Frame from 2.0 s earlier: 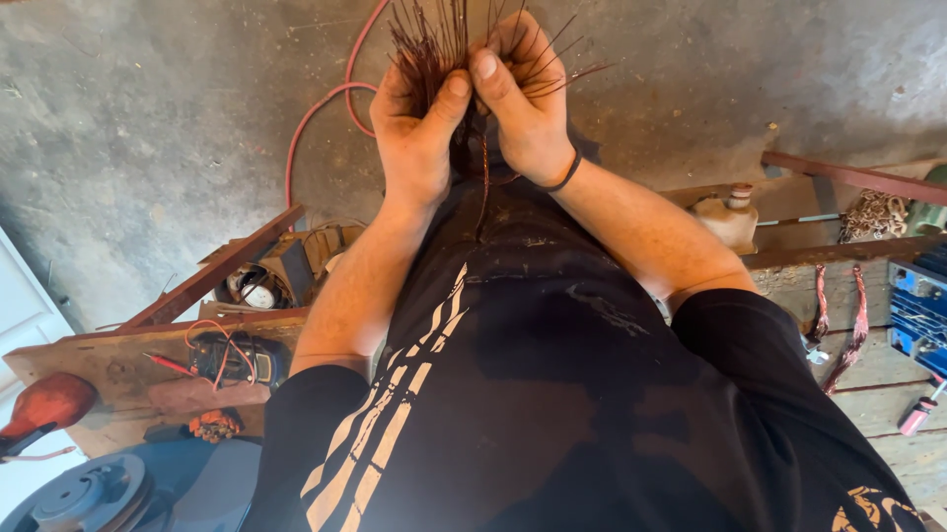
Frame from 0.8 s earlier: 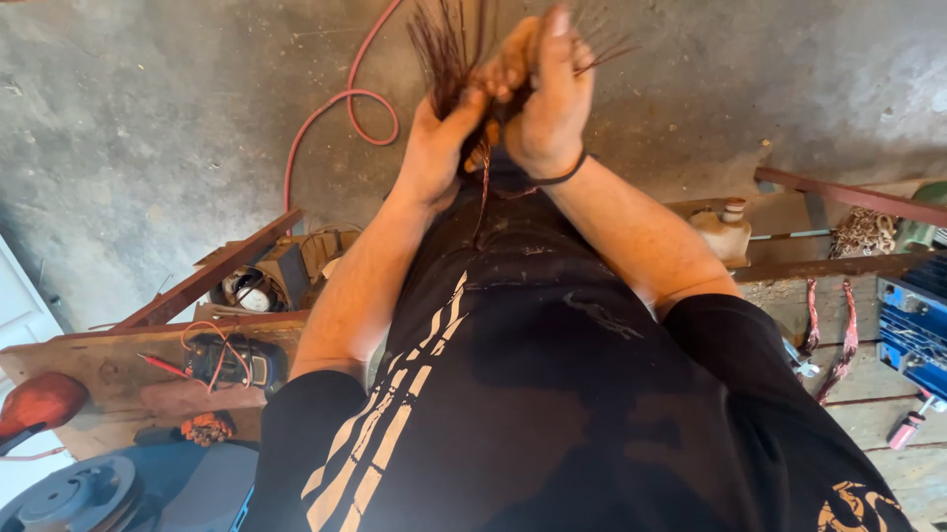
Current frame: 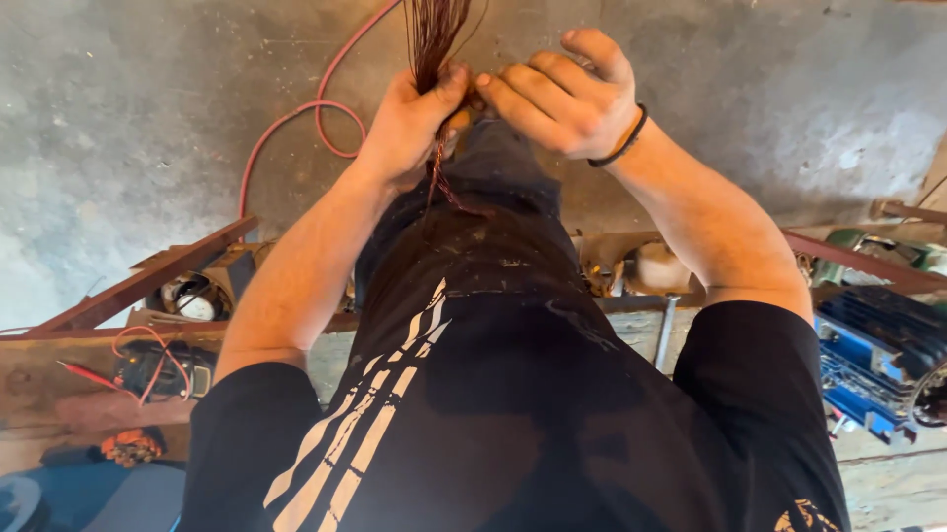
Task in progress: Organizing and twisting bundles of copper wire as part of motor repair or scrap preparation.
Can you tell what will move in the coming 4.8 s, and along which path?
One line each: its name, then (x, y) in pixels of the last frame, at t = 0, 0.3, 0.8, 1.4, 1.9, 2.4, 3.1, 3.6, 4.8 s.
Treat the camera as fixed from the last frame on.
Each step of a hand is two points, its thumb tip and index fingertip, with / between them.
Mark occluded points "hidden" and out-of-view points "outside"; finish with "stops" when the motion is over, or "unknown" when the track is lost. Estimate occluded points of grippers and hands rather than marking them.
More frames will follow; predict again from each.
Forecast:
copper wire bundle: (436, 96) (428, 142) (390, 142) (542, 143) (461, 74) (452, 94) (476, 80) (486, 53) (532, 67)
left hand: (463, 72)/(471, 92) (490, 158)/(466, 128) (437, 113)/(417, 110) (590, 152)/(590, 140) (420, 18)/(417, 26) (425, 20)/(442, 32) (473, 31)/(481, 38) (490, 16)/(492, 16) (554, 97)/(557, 68)
right hand: (508, 83)/(487, 74) (499, 138)/(501, 150) (488, 147)/(467, 165) (641, 218)/(633, 216) (555, 200)/(563, 161) (569, 175)/(584, 142) (589, 140)/(557, 153) (604, 134)/(568, 164) (541, 45)/(555, 13)

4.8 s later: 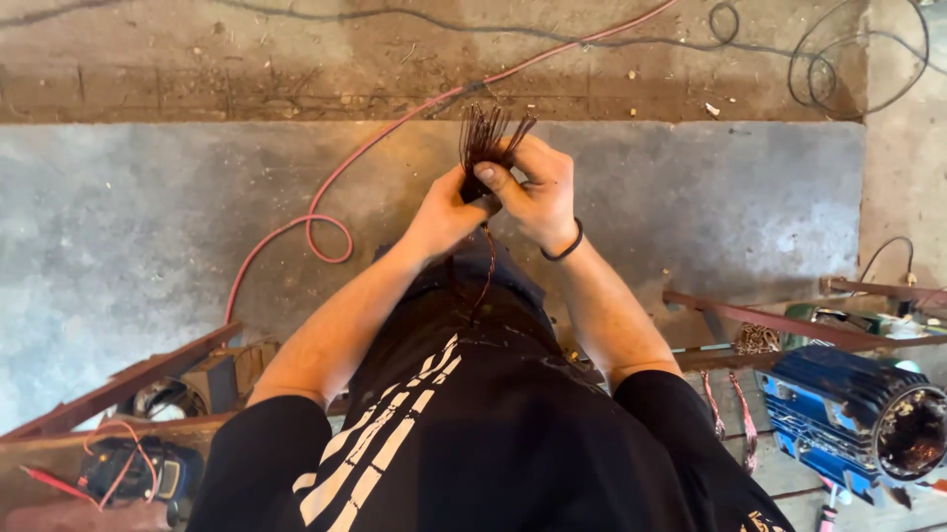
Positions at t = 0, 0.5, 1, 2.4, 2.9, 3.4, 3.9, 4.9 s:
copper wire bundle: (478, 185) (502, 194) (471, 206) (468, 197) stops
left hand: (499, 205)/(500, 185) (511, 211)/(516, 210) (482, 205)/(484, 195) (478, 199)/(481, 183) (482, 193)/(479, 192) (477, 190)/(479, 181) (485, 196)/(488, 189) (479, 190)/(483, 181)
right hand: (480, 169)/(488, 149) (510, 165)/(516, 161) (497, 177)/(507, 185) (534, 162)/(522, 157) (511, 169)/(514, 164) (532, 176)/(524, 168) (523, 159)/(517, 157) (540, 170)/(540, 157)

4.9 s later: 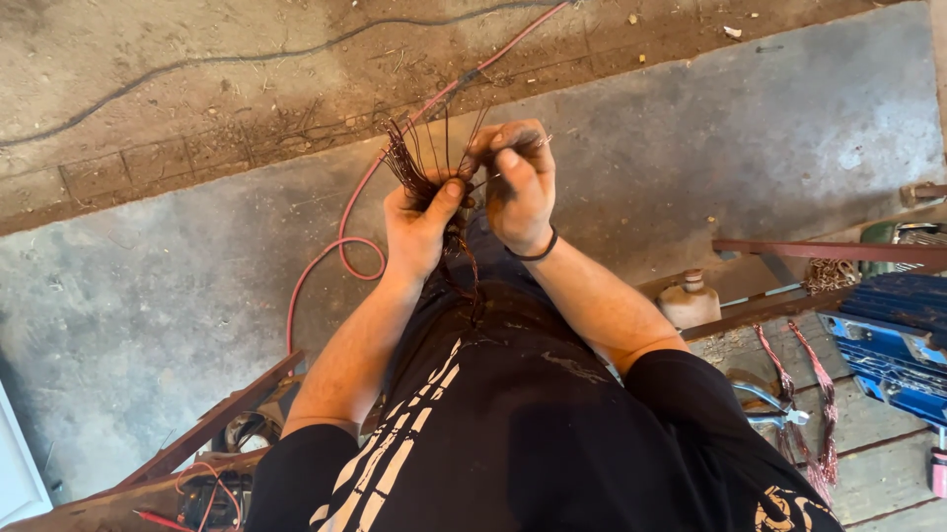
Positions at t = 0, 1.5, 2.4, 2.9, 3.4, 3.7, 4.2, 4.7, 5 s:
copper wire bundle: (438, 198) (444, 200) (427, 193) (448, 228) (406, 227) (382, 250) (377, 239) (372, 246) (362, 244)
left hand: (455, 188)/(459, 177) (465, 193)/(469, 184) (461, 178)/(466, 177) (482, 220)/(486, 217) (440, 224)/(440, 207) (451, 239)/(443, 226) (436, 219)/(422, 203) (422, 213)/(407, 204) (411, 213)/(400, 200)
right hand: (501, 156)/(500, 142) (464, 150)/(457, 130) (522, 156)/(525, 139) (533, 220)/(539, 219) (488, 252)/(489, 222) (511, 257)/(506, 306) (516, 235)/(519, 274) (505, 236)/(497, 257) (511, 222)/(502, 211)

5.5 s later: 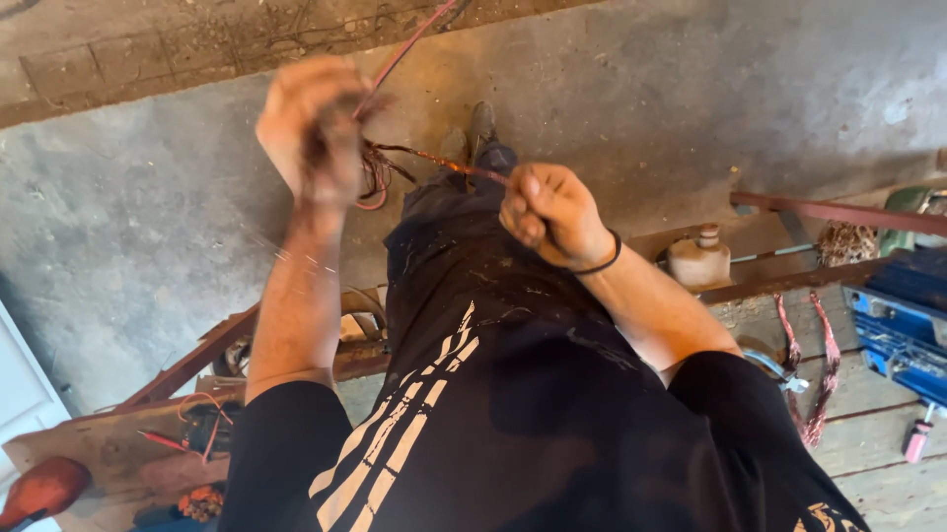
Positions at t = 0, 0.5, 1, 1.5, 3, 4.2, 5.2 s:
copper wire bundle: (352, 148) (369, 133) (453, 169) (421, 184) (453, 158) (453, 164) (460, 164)
left hand: (369, 114)/(375, 98) (365, 64)/(393, 111) (494, 180)/(494, 185) (464, 198)/(453, 180) (475, 159)/(476, 153) (474, 161)/(483, 150) (484, 164)/(485, 160)
right hand: (527, 183)/(515, 207) (438, 257)/(438, 261) (474, 155)/(469, 120) (463, 139)/(468, 135) (510, 114)/(512, 112) (509, 93)/(504, 77) (537, 94)/(529, 119)

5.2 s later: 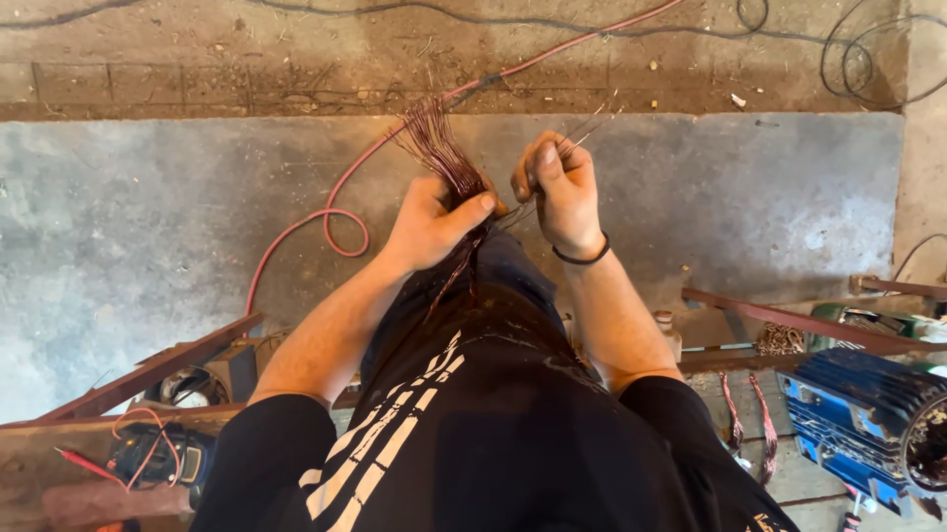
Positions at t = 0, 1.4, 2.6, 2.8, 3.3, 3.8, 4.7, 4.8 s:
copper wire bundle: (471, 201) (478, 200) (472, 201) (473, 195) (472, 195) (473, 207) (474, 194) (453, 178)
left hand: (491, 203)/(491, 202) (502, 205)/(501, 193) (488, 196)/(488, 203) (476, 183)/(486, 184) (476, 179)/(479, 185) (485, 192)/(489, 191) (502, 189)/(501, 207) (485, 171)/(489, 188)
right hand: (543, 153)/(532, 174) (512, 152)/(516, 146) (504, 161)/(506, 156) (505, 163)/(506, 155) (534, 184)/(523, 170) (562, 184)/(536, 185) (598, 166)/(576, 162) (629, 187)/(651, 135)

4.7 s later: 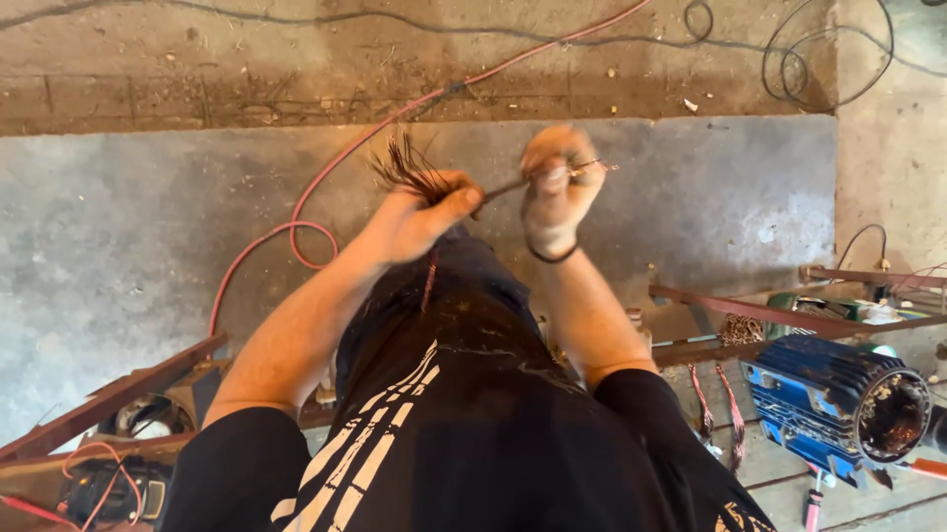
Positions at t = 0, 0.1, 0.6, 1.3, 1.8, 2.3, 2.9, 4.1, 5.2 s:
copper wire bundle: (448, 198) (426, 183) (427, 213) (359, 217) (360, 219) (378, 221) (398, 200) (447, 229) (444, 224)
left hand: (476, 192)/(475, 211) (458, 175)/(462, 192) (468, 216)/(462, 204) (432, 227)/(421, 201) (426, 216)/(410, 197) (430, 227)/(419, 205) (373, 205)/(367, 190) (475, 223)/(477, 200) (451, 226)/(452, 210)
right hand: (570, 167)/(548, 163) (602, 186)/(619, 136) (511, 203)/(489, 191) (489, 257)/(486, 290) (474, 241)/(483, 239) (496, 246)/(493, 246) (492, 268)/(486, 242) (543, 233)/(517, 227) (477, 199)/(472, 191)

